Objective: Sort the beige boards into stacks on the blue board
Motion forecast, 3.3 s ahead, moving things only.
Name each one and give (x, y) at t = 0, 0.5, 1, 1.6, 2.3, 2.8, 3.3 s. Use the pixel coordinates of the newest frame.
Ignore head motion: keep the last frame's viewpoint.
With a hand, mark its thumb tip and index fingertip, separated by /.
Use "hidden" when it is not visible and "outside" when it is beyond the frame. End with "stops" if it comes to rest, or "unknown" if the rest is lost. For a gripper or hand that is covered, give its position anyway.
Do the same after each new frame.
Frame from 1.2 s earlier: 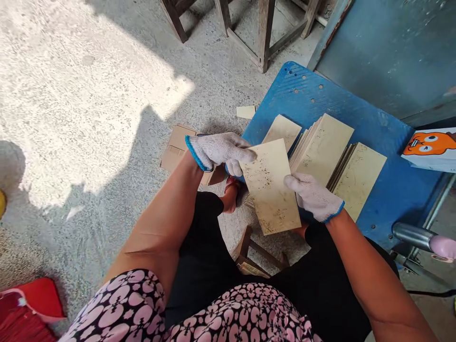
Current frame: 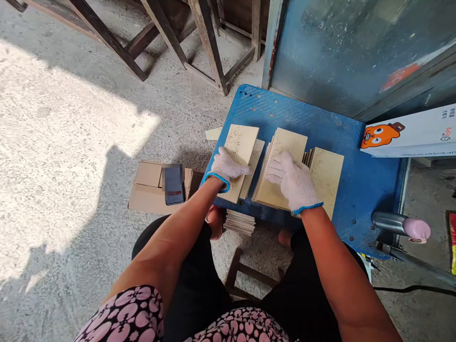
left hand: (248, 175)/(225, 154) (251, 175)/(225, 152) (253, 173)/(228, 151) (253, 175)/(229, 154) (255, 168)/(227, 147) (255, 163)/(228, 143) (255, 163)/(229, 144)
right hand: (277, 149)/(275, 163) (295, 146)/(290, 159) (294, 150)/(288, 160) (290, 153)/(286, 161) (286, 153)/(287, 165) (284, 152)/(284, 166) (280, 154)/(275, 165)

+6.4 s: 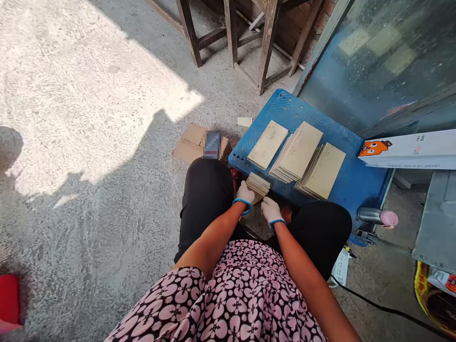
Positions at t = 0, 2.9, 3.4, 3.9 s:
beige speckled board: (256, 194) (255, 194) (273, 195) (290, 141)
right hand: (261, 205)/(261, 206) (268, 207)/(264, 207) (298, 179)/(296, 181) (318, 130)/(315, 134)

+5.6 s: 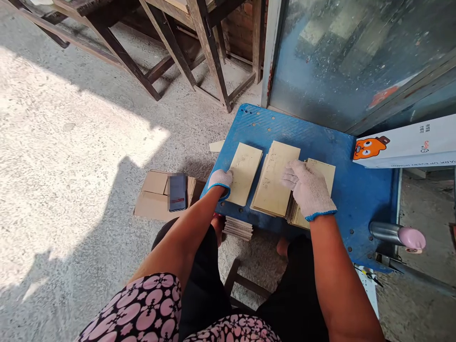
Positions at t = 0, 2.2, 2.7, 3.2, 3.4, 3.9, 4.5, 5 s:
beige speckled board: hidden hidden hidden (238, 249) (237, 242) (207, 243) (246, 177) (240, 160)
right hand: (291, 159)/(289, 167) (290, 164)/(297, 174) (287, 165)/(293, 173) (271, 180)/(275, 188) (259, 193)/(263, 200) (238, 215)/(245, 220) (268, 164)/(266, 168) (284, 148)/(278, 159)

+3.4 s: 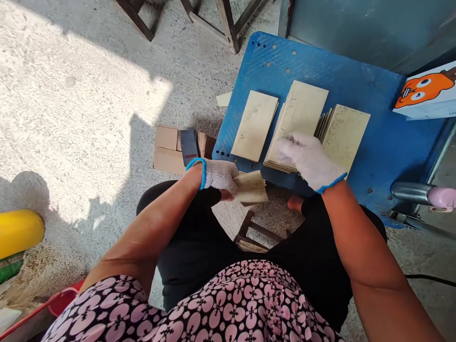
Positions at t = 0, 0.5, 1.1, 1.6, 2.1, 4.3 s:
beige speckled board: (250, 187) (217, 175) (261, 108) (251, 96) (259, 117) (256, 127)
left hand: (232, 195)/(227, 194) (224, 174)/(222, 174) (278, 158)/(243, 117) (263, 134)/(235, 110) (262, 142)/(233, 119) (240, 180)/(243, 184)
right hand: (273, 140)/(278, 150) (250, 164)/(258, 170) (285, 105)/(282, 113) (311, 78)/(299, 100) (327, 82)/(316, 107) (278, 131)/(283, 143)

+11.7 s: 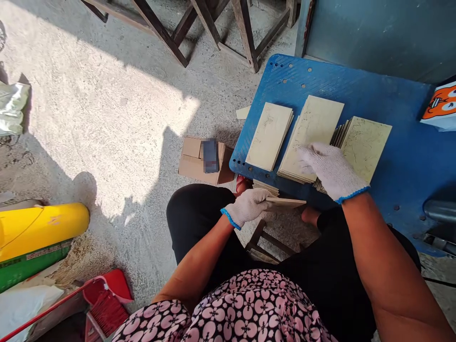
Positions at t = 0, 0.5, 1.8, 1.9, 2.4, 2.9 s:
beige speckled board: (283, 202) (264, 159) (269, 129) (263, 131) (265, 135) (268, 135)
left hand: (269, 204)/(273, 206) (248, 136)/(250, 132) (280, 150)/(255, 129) (274, 150)/(249, 129) (276, 150)/(248, 127) (279, 153)/(253, 127)
right hand: (297, 149)/(300, 160) (283, 143)/(279, 149) (294, 118)/(300, 128) (301, 117)/(306, 128) (313, 116)/(315, 127) (309, 116)/(312, 129)

